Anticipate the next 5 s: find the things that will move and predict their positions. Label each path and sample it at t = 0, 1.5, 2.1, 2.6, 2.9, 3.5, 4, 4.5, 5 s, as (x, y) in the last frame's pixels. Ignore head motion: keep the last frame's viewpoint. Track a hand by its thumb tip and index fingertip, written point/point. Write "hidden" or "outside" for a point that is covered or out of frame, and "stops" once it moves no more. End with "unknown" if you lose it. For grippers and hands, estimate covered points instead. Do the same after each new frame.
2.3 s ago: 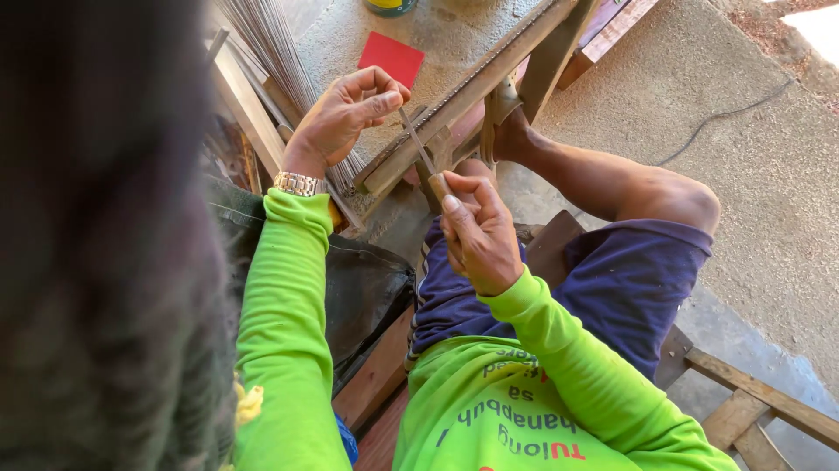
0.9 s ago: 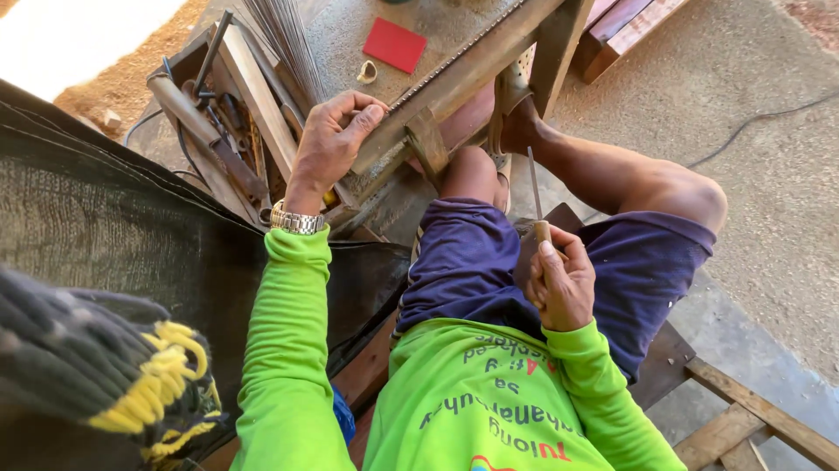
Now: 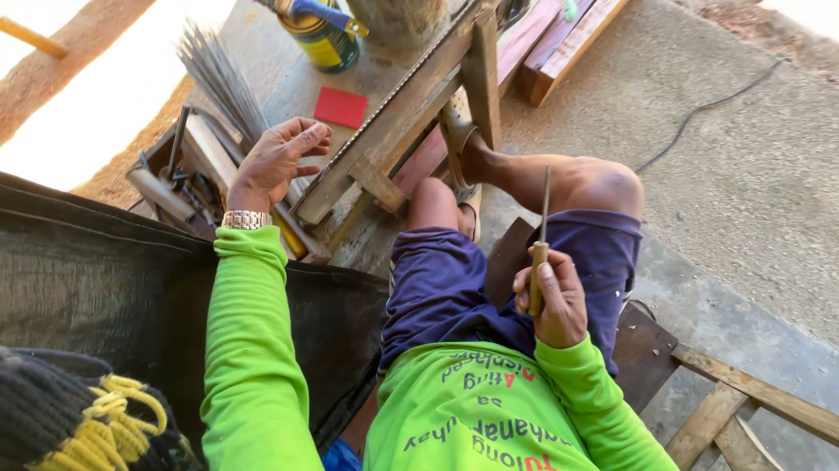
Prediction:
metal file with wooden handle: (541, 242) (666, 205) (743, 207) outside outside (581, 59) (515, 43) (567, 113) (461, 174)
handsaw clamped in wooden sharpening stand: (417, 94) (501, 64) outside outside (714, 38) (483, 75) (427, 69) (393, 81) (393, 81)
left hand: (321, 127)/(327, 136) (540, 2)/(528, 71) outside outside outside/(779, 16) (460, 77)/(456, 84) (415, 65)/(418, 71) (356, 123)/(367, 115) (257, 188)/(263, 180)
right hand: (547, 265)/(535, 251) (657, 226)/(652, 213) (711, 196)/(704, 175) outside outside (552, 65)/(548, 64) (500, 61)/(499, 60) (564, 125)/(558, 121) (489, 194)/(478, 174)

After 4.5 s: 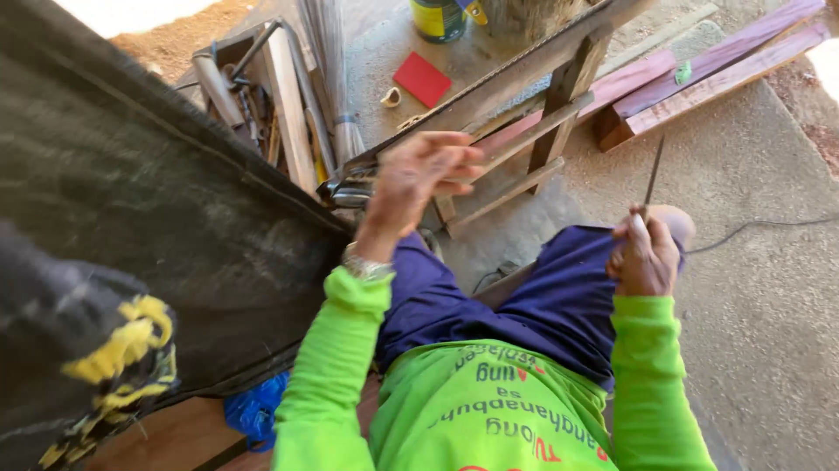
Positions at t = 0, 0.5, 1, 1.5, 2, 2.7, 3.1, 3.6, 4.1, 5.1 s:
metal file with wooden handle: (646, 207) (524, 230) (492, 196) (466, 204) (424, 204) (405, 197) (402, 187) (398, 189) stops
left hand: (449, 143)/(461, 134) (324, 154)/(332, 147) (340, 152)/(346, 154) (329, 150)/(339, 152) (326, 141)/(331, 146) (343, 139)/(345, 150) stops
right hand: (638, 217)/(634, 208) (541, 261)/(539, 237) (495, 230)/(500, 203) (477, 228)/(475, 202) (445, 226)/(440, 206) (425, 216)/(419, 195) (422, 212)/(417, 191) (421, 206)/(409, 194) (417, 210)/(406, 191) (415, 208)/(405, 185)

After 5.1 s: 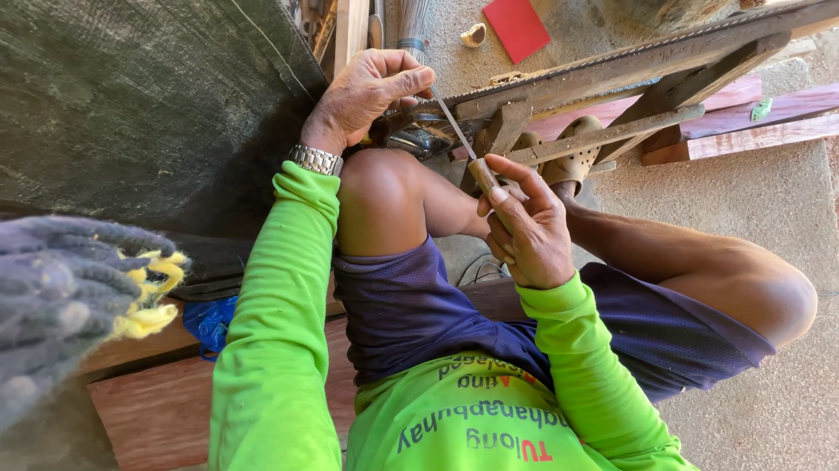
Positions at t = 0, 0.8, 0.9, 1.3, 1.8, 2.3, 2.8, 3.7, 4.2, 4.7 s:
metal file with wooden handle: (472, 156) (452, 131) (443, 115) (471, 141) (467, 168) (453, 120) (471, 172) (474, 163) (462, 146) (468, 131)
left hand: (426, 74)/(426, 84) (416, 49)/(416, 60) (409, 34)/(409, 46) (435, 51)/(430, 58) (439, 89)/(433, 93) (418, 31)/(413, 39) (441, 92)/(436, 98) (440, 84)/(436, 90) (428, 68)/(425, 75) (429, 44)/(423, 51)
right hand: (497, 193)/(490, 159) (466, 162)/(464, 136) (458, 145)/(455, 119) (485, 180)/(484, 148) (482, 204)/(480, 175) (469, 154)/(467, 123) (487, 207)/(485, 177) (502, 203)/(494, 164) (483, 181)/(479, 148) (489, 173)/(485, 134)

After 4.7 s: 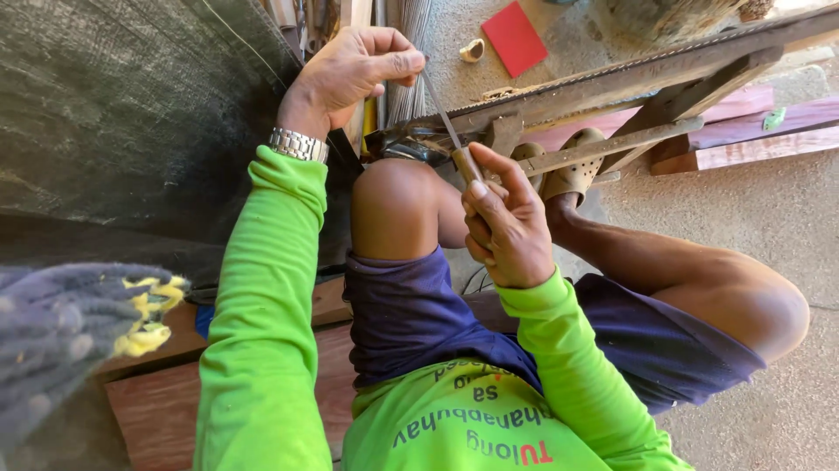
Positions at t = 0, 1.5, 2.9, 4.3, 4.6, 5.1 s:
metal file with wooden handle: (458, 145) (461, 179) (433, 114) (457, 157) (463, 184) (437, 120)
left hand: (420, 63)/(416, 70) (430, 103)/(427, 108) (403, 43)/(401, 50) (421, 78)/(419, 84) (431, 108)/(428, 110) (405, 49)/(403, 55)
right hand: (476, 186)/(473, 149) (480, 214)/(476, 180) (450, 152)/(446, 121) (477, 198)/(472, 162) (483, 220)/(479, 186) (456, 157)/(451, 124)

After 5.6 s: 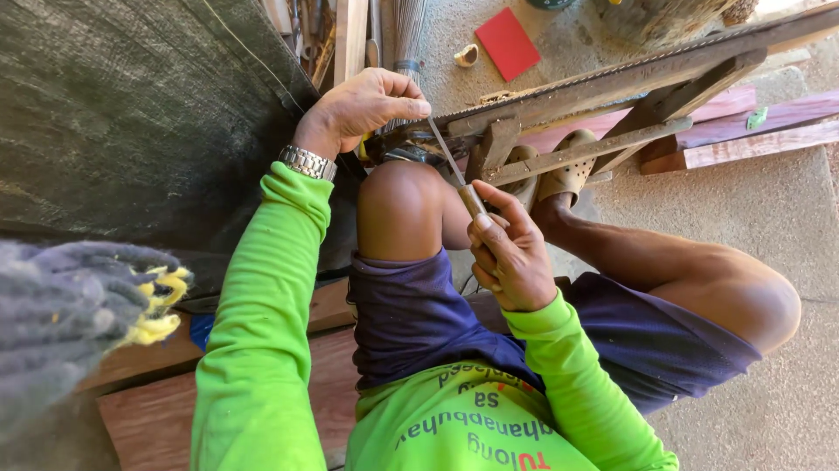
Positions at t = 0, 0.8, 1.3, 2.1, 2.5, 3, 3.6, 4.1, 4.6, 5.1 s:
metal file with wooden handle: (461, 183) (459, 161) (454, 162) (463, 187) (432, 121) (462, 174) (436, 124) (465, 166) (462, 178) (447, 143)
left hand: (429, 111)/(426, 115) (424, 84)/(420, 89) (420, 90)/(417, 94) (431, 114)/(428, 114) (400, 49)/(398, 58) (425, 100)/(422, 102) (402, 51)/(401, 57) (421, 90)/(420, 97) (427, 107)/(422, 111) (403, 62)/(401, 69)
right hand: (483, 222)/(477, 187) (478, 201)/(474, 165) (470, 195)/(466, 164) (482, 224)/(478, 189) (449, 154)/(445, 123) (487, 211)/(477, 179) (453, 154)/(448, 129) (495, 194)/(478, 169) (484, 208)/(474, 181) (465, 171)/(458, 153)

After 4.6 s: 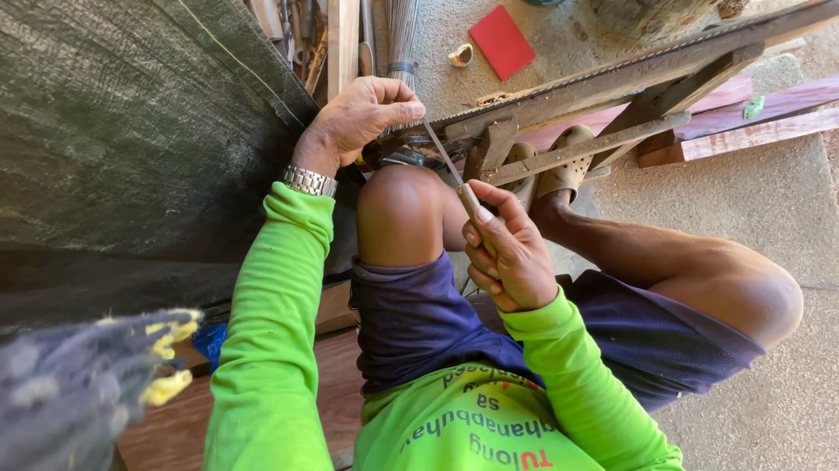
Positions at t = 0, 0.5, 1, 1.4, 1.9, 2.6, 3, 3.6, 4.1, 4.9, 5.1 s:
metal file with wooden handle: (460, 182) (444, 147) (459, 184) (448, 157) (463, 156) (478, 169) (471, 174) (462, 170) (455, 138) (461, 167) (438, 132)
left hand: (422, 110)/(417, 113) (396, 66)/(395, 72) (422, 109)/(416, 113) (408, 84)/(406, 93) (408, 72)/(407, 80) (414, 85)/(416, 100) (426, 105)/(423, 109) (419, 98)/(416, 104) (406, 62)/(403, 67) (420, 98)/(417, 102) (397, 65)/(395, 72)
right hand: (483, 213)/(473, 185) (463, 176)/(455, 157) (491, 210)/(473, 187) (470, 187)/(461, 163) (491, 190)/(478, 163) (505, 198)/(486, 183) (498, 205)/(487, 182) (477, 199)/(474, 173) (474, 170)/(468, 141) (486, 202)/(477, 173) (461, 162)/(454, 133)

